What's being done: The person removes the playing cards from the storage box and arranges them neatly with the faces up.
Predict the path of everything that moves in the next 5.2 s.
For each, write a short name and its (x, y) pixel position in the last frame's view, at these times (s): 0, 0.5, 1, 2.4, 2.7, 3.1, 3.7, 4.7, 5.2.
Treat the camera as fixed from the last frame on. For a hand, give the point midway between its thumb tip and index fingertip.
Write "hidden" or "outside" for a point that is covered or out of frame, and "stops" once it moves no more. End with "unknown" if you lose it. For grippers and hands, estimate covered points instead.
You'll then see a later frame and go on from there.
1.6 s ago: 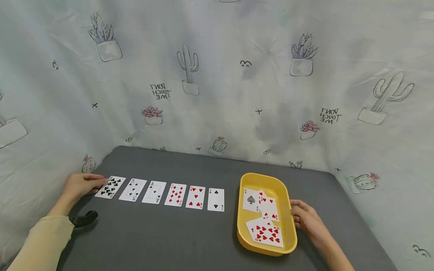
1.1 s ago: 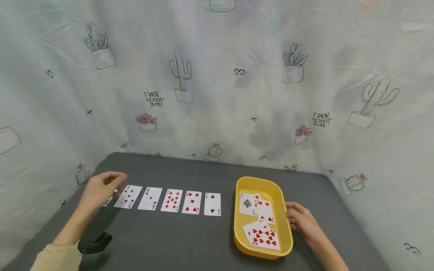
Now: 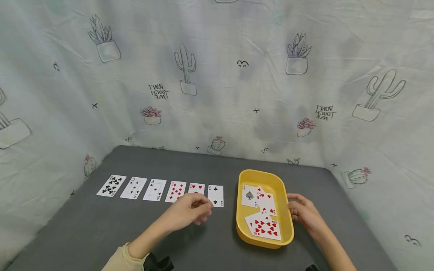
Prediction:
left hand: (210, 209) (240, 206) (272, 207) (269, 217) stops

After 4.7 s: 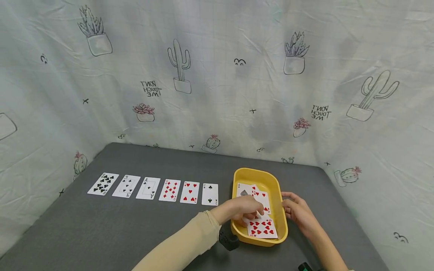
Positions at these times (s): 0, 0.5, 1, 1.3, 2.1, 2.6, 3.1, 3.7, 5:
ten of hearts card: (262, 228) (262, 227) (263, 226) (262, 225) (226, 195) (206, 213) (208, 222) (206, 227) (205, 229)

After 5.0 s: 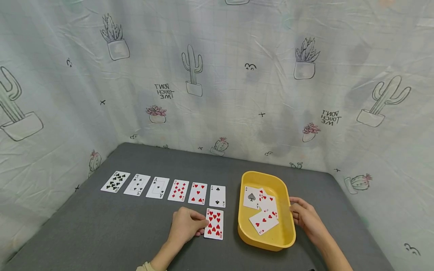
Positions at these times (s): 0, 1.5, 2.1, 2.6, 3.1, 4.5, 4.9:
three of hearts card: (264, 221) (264, 221) (264, 221) (264, 222) (266, 224) (275, 226) (263, 204)
left hand: (205, 224) (204, 219) (263, 199) (268, 213) (269, 213) (272, 223) (259, 198)

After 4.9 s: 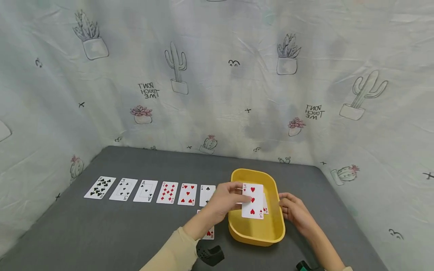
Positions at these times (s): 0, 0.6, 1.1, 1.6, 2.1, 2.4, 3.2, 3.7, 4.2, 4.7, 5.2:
three of hearts card: (253, 201) (186, 202) (177, 220) (175, 220) (180, 221) stops
left hand: (248, 195) (181, 197) (171, 213) (169, 213) (172, 214) (174, 216) (171, 215) (171, 215) (170, 215) (169, 214) (208, 193)

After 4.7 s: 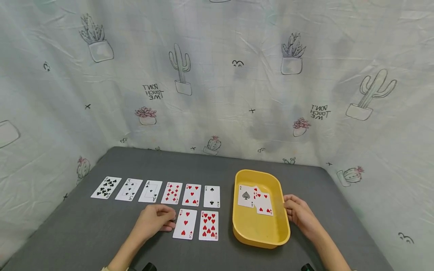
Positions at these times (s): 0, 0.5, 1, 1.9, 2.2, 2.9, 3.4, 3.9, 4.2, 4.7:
four of hearts card: (263, 204) (263, 204) (263, 204) (267, 203) (269, 203) (272, 204) (265, 201) (264, 198) (264, 196) (267, 195)
left hand: (173, 215) (212, 194) (258, 188) (255, 194) (257, 194) (261, 201) (258, 198) unknown

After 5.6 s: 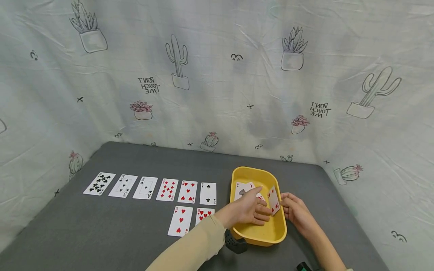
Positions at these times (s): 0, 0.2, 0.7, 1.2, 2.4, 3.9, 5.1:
four of hearts card: (274, 201) (273, 202) (274, 201) (274, 213) (255, 231) (262, 222) (263, 217)
left hand: (264, 197) (263, 193) (264, 180) (265, 185) (261, 231) (254, 207) (261, 213)

